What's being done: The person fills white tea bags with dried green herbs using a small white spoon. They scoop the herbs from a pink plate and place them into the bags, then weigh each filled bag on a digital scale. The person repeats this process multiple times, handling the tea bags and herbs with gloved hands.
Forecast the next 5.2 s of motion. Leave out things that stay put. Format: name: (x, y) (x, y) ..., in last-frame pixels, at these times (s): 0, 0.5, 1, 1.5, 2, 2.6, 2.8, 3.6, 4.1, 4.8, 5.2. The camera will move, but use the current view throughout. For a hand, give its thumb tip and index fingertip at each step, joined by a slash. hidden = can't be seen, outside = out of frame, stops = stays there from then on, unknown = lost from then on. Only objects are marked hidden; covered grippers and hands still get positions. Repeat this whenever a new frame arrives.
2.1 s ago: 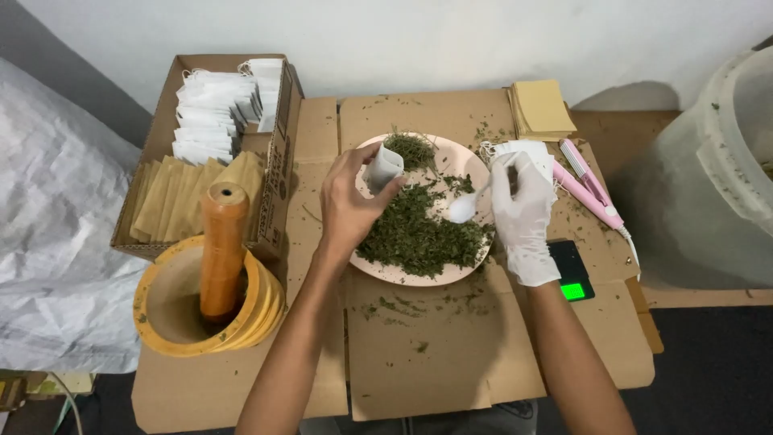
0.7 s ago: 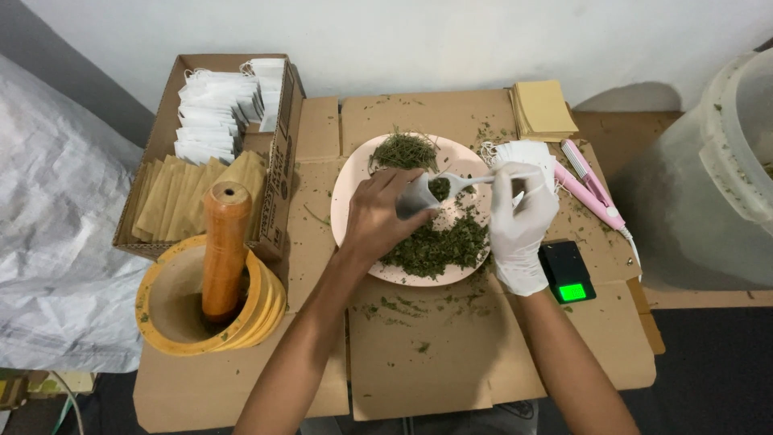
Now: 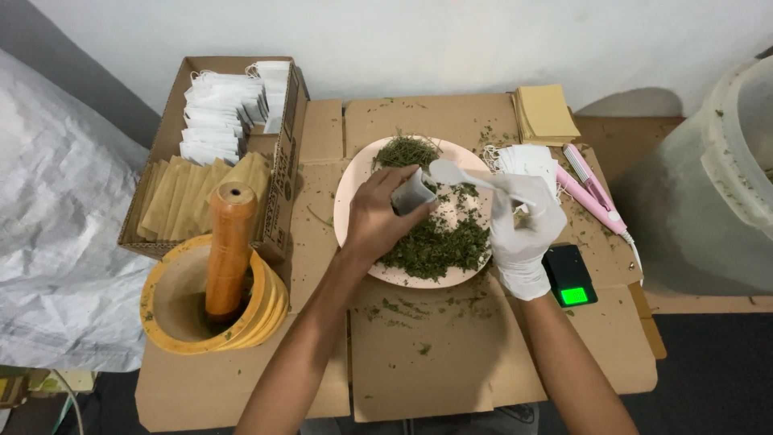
small white plastic spoon: (466, 179) (445, 189) (465, 222) stops
white tea bag with herbs: (412, 193) (393, 183) (420, 203) (436, 199) (435, 197) (436, 198) (437, 196) (439, 189) (432, 199) (442, 189) (441, 193)
left hand: (430, 204)/(416, 168) (372, 162)/(409, 157) (418, 170)/(437, 162) (429, 193)/(451, 185) (437, 191)/(437, 199) (438, 196)/(440, 186) (449, 214)/(450, 193) (443, 212)/(440, 201) (440, 200)/(442, 196) (448, 216)/(444, 201) (441, 204)/(436, 216)
right hand: (492, 179)/(490, 180) (463, 186)/(470, 185) (443, 197)/(441, 186) (444, 197)/(452, 188) (447, 196)/(453, 187) (457, 187)/(459, 182) (461, 182)/(464, 178) (442, 193)/(458, 186) (450, 190)/(451, 185) (473, 178)/(471, 176) (459, 187)/(465, 182)

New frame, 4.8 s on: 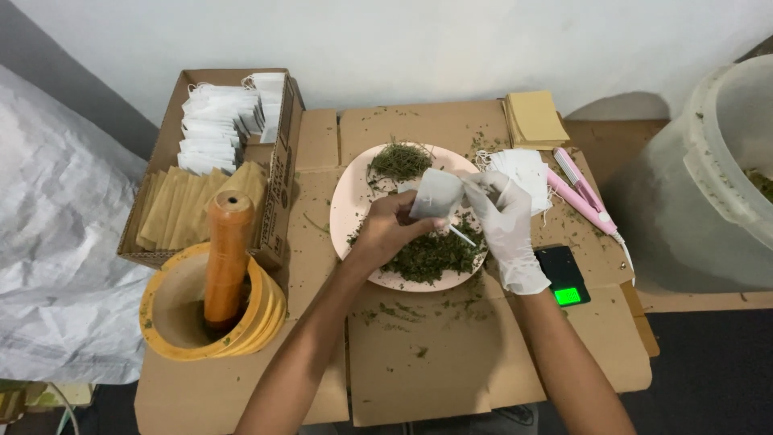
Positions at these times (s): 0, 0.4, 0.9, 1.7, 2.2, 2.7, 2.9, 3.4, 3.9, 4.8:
small white plastic spoon: (459, 234) (459, 234) (459, 234) (459, 234) (459, 234) (459, 234) (459, 234) (459, 234) (459, 234) (430, 213)
white tea bag with herbs: (436, 195) (435, 198) (438, 197) (575, 254) (582, 261) (582, 261) (582, 261) (582, 261) (571, 254) (397, 199)
left hand: (443, 220)/(439, 206) (435, 209)/(431, 221) (415, 183)/(432, 204) (556, 240)/(555, 242) (561, 240)/(562, 240) (564, 240)/(564, 242) (562, 240)/(562, 244) (558, 243)/(560, 244) (568, 239)/(573, 210) (393, 197)/(385, 194)
right hand: (466, 183)/(464, 181) (453, 192)/(458, 187) (455, 190)/(462, 180) (602, 264)/(616, 252) (626, 265)/(638, 254) (625, 266)/(631, 258) (627, 266)/(630, 260) (627, 266)/(628, 262) (602, 250)/(617, 231) (435, 222)/(441, 215)

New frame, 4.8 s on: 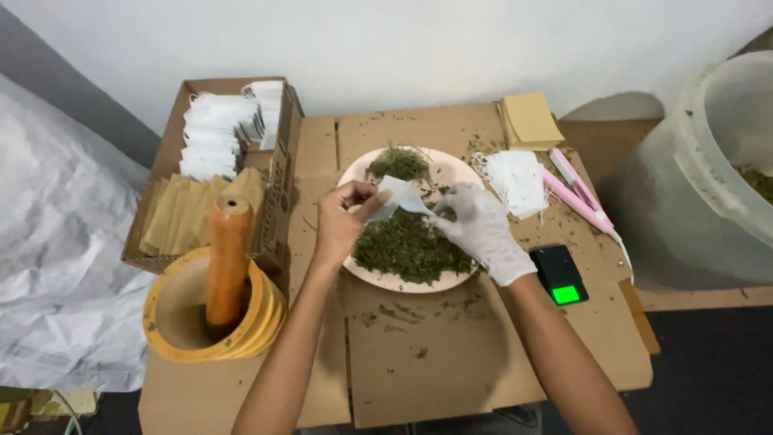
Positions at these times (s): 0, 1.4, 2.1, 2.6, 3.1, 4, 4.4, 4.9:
small white plastic spoon: (426, 211) (432, 193) (425, 196) (423, 194) (422, 201) (430, 189) stops
left hand: (389, 195)/(381, 192) (393, 200)/(385, 202) (377, 185)/(385, 181) (373, 184)/(382, 184) (374, 185)/(385, 187) (368, 185)/(378, 180) (366, 182)/(372, 174) (381, 187)/(386, 179)
right hand: (431, 220)/(438, 213) (439, 198)/(441, 193) (429, 208)/(430, 197) (431, 201)/(433, 192) (423, 205)/(423, 199) (437, 197)/(441, 185) (435, 200)/(436, 192) (434, 197)/(438, 192)

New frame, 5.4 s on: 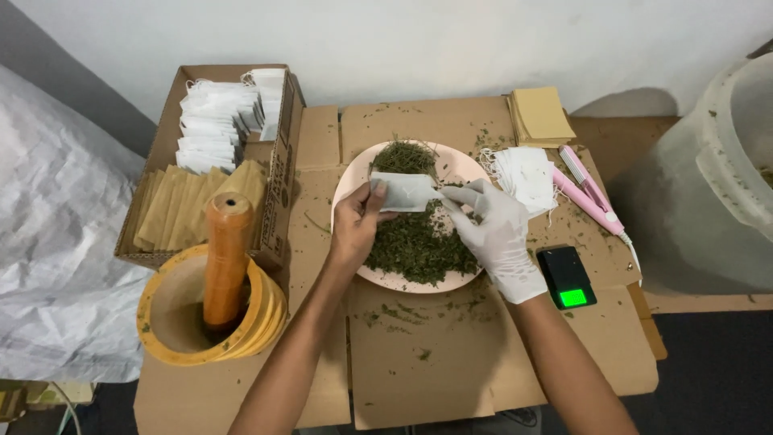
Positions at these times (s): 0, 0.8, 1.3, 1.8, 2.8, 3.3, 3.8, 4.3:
small white plastic spoon: (438, 195) (433, 197) (439, 210) hidden hidden hidden (445, 213) (445, 213)
white tea bag with herbs: (401, 192) (378, 190) (384, 165) (435, 192) (422, 208) (423, 207) (501, 233) (605, 259)
left hand: (382, 186)/(385, 176) (355, 180)/(370, 181) (372, 182)/(380, 180) (424, 215)/(435, 193) (425, 213)/(422, 220) (430, 230)/(419, 224) (478, 227)/(472, 236) (582, 241)/(581, 240)
right hand: (442, 202)/(443, 191) (451, 198)/(446, 190) (446, 214)/(447, 202) (448, 199)/(449, 189) (435, 206)/(440, 201) (440, 204)/(448, 197) (530, 231)/(533, 227) (629, 264)/(641, 258)

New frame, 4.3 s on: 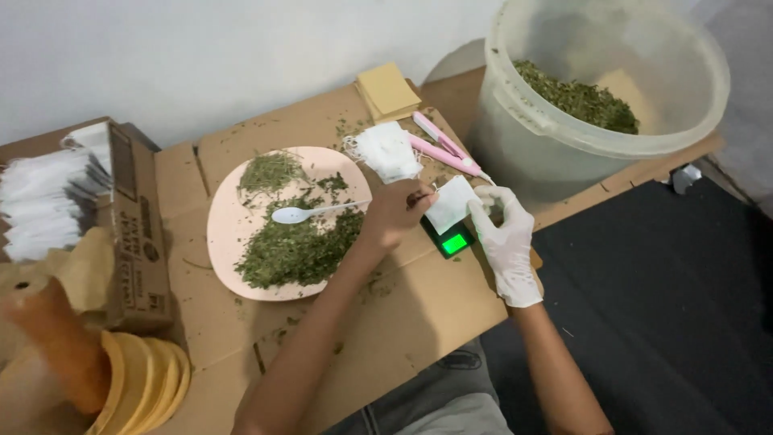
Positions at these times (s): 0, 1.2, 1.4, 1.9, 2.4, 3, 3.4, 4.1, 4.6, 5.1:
white tea bag with herbs: (452, 204) (448, 208) (448, 208) (438, 212) (297, 164) outside outside (2, 240) (9, 246) outside
left hand: (432, 195)/(433, 194) (424, 196)/(428, 194) (422, 197)/(427, 196) (415, 191)/(427, 180) (312, 124)/(307, 140) outside outside outside outside outside
right hand: (470, 202)/(478, 192) (475, 203)/(475, 197) (473, 203)/(475, 197) (454, 205)/(458, 182) (308, 155)/(311, 117) outside outside/(1, 216) (14, 258)/(39, 234) (13, 248)/(24, 238) (5, 233)/outside

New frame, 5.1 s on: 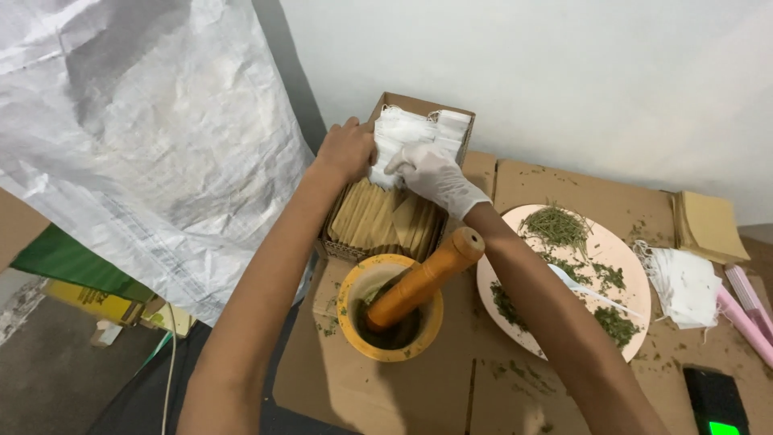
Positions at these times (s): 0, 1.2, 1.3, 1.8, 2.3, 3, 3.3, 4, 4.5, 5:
empty white tea bag: hidden hidden hidden (721, 287) (747, 320) (620, 270) (602, 274) (596, 282) (615, 282) (596, 273)
left hand: (367, 160)/(371, 163) (613, 338)/(658, 318) (616, 338)/(660, 317) (686, 322)/(727, 300) (712, 318)/(763, 289) (641, 267)/(632, 270) (612, 274)/(602, 264) (620, 278)/(609, 279) (630, 305)/(636, 255) (612, 287)/(616, 253)
right hand: (402, 167)/(389, 172) (593, 320)/(592, 312) (624, 328)/(623, 312) (712, 337)/(729, 321) outside (659, 278)/(665, 262) (626, 283)/(631, 274) (620, 296)/(621, 292) (643, 289)/(640, 288) (669, 284)/(658, 278)

